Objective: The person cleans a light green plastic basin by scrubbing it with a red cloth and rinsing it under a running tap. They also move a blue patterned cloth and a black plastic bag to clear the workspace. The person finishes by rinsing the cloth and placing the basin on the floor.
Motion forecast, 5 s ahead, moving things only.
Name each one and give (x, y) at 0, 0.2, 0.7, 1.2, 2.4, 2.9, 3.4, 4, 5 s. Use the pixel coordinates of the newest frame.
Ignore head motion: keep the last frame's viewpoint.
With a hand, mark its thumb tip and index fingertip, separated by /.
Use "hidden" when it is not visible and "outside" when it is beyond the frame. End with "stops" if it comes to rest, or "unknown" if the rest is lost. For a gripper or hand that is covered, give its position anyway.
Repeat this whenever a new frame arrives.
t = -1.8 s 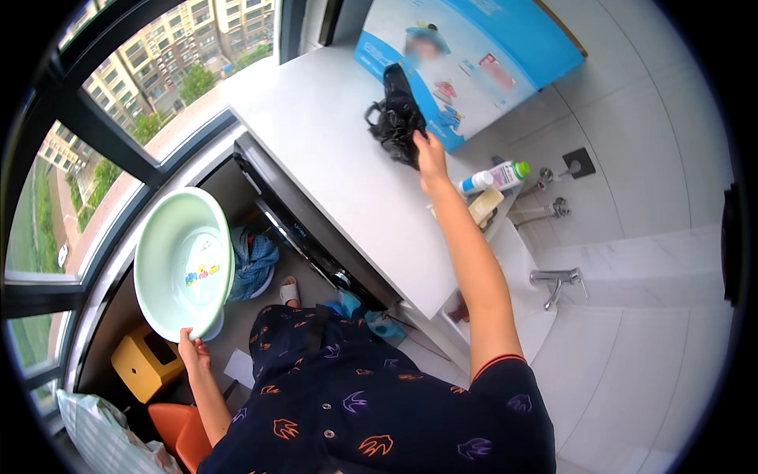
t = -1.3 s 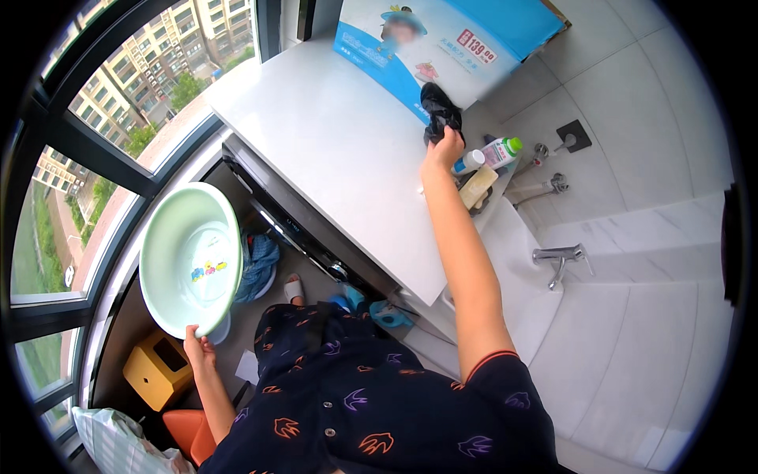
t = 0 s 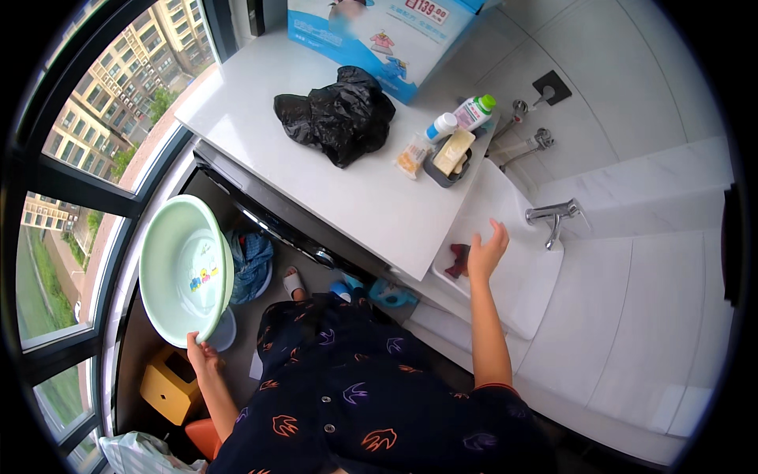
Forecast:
light green plastic basin: (186, 271) (181, 267) (173, 265) (190, 285) (234, 373) (205, 313) stops
red patterned cloth: (457, 261) (457, 261) (457, 261) (457, 261) (457, 261) (457, 261) (457, 261) (508, 278) (518, 259)
left hand: (193, 330)/(197, 333) (188, 326)/(191, 331) (186, 330)/(195, 326) (211, 352)/(215, 353) (234, 400)/(239, 398) (223, 359)/(230, 358) (265, 302)/(270, 293) (447, 306)/(450, 295) (511, 240)/(506, 242)
right hand: (478, 233)/(490, 219) (501, 262)/(504, 258) (579, 234)/(590, 227) (513, 256)/(523, 243) (482, 250)/(479, 246) (484, 246)/(480, 243) (466, 260)/(473, 248) (506, 270)/(513, 265) (566, 238)/(565, 234)

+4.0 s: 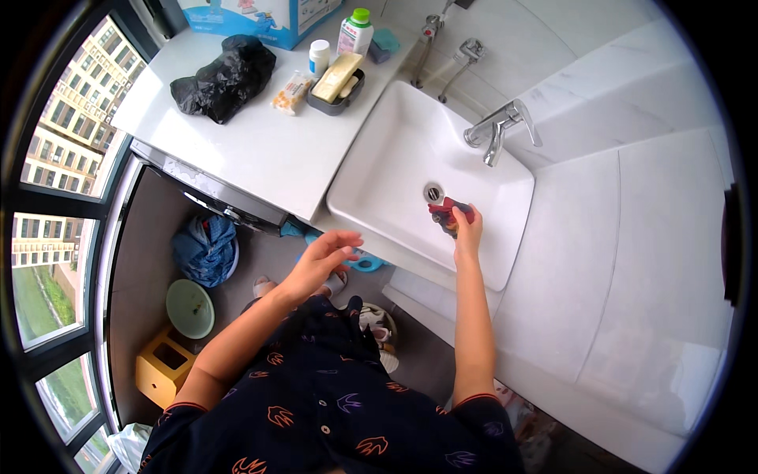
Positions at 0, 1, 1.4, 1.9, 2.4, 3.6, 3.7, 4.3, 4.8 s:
red patterned cloth: (450, 214) (458, 189) (463, 181) (457, 190) (450, 178) (459, 191) (452, 197) (443, 197) (437, 188)
left hand: (349, 249)/(358, 237) (454, 170)/(451, 174) (459, 194)/(455, 171) (442, 163)/(459, 177) (444, 170)/(453, 179) (451, 172)/(463, 182) (449, 176)/(456, 190) (445, 191)/(442, 218) (444, 206)/(437, 207)
right hand: (454, 207)/(468, 203) (521, 155)/(522, 153) (508, 171)/(512, 172) (472, 186)/(463, 175) (445, 184)/(448, 177) (512, 166)/(525, 154) (486, 191)/(497, 181) (460, 180)/(441, 167) (432, 153)/(419, 150)

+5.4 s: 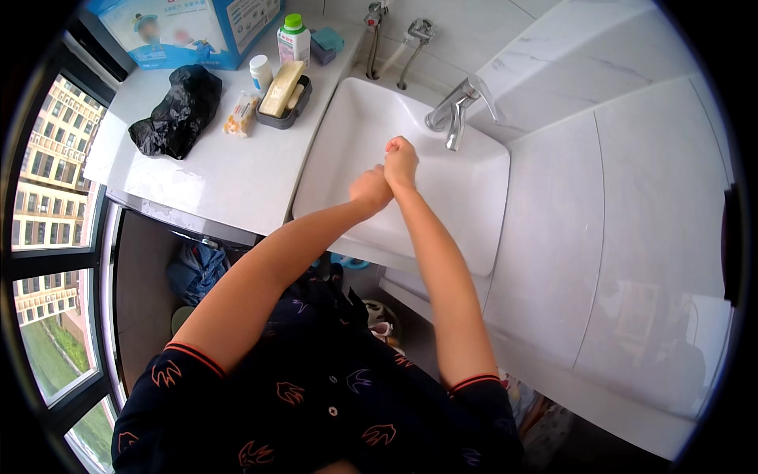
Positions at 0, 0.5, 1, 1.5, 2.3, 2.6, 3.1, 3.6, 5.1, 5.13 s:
red patterned cloth: (390, 184) (384, 184) (379, 198) (365, 217) (448, 297) (449, 271) (300, 234) (320, 248) (303, 258) (300, 260)
left hand: (394, 182)/(381, 182) (395, 203)/(389, 192) (383, 212)/(380, 192) (341, 200)/(360, 202) (292, 284)/(300, 282) (270, 293)/(278, 291) (240, 303)/(247, 300) (243, 311)/(250, 308) (188, 332)/(193, 326) (188, 332)/(193, 326)
right hand: (396, 148)/(388, 149) (385, 155)/(380, 156) (393, 192)/(396, 187) (372, 260)/(387, 232) (456, 292)/(460, 292) (440, 269)/(455, 271) (298, 241)/(302, 236) (328, 251)/(320, 238) (304, 253)/(306, 239) (304, 256)/(306, 241)

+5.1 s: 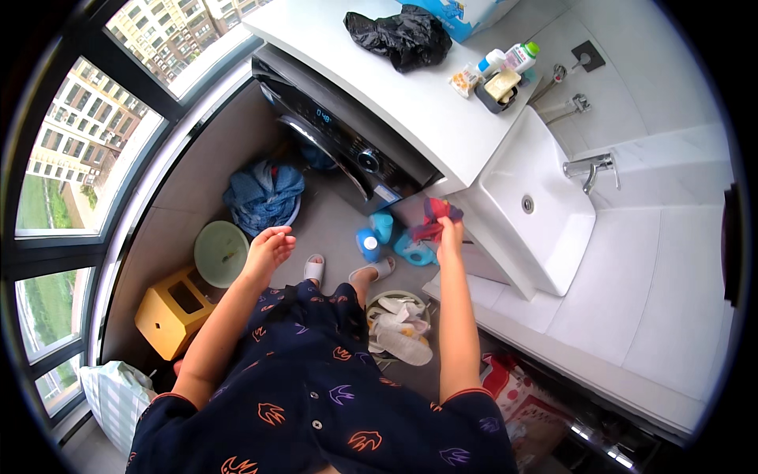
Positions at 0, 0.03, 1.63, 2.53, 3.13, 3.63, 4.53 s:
red patterned cloth: (436, 220) (436, 221) (282, 11) (324, 88) (433, 213) (499, 219) (319, 148)
left hand: (281, 233)/(288, 230) (280, 234)/(288, 230) (232, 284)/(236, 279) (239, 275)/(244, 270) (252, 257)/(257, 251) (233, 269)/(238, 262) (183, 267)/(187, 261)
right hand: (442, 216)/(446, 206) (444, 218)/(449, 207) (264, 36)/(282, 3) (326, 106)/(323, 82) (446, 228)/(441, 212) (501, 219)/(500, 211) (320, 154)/(324, 132)

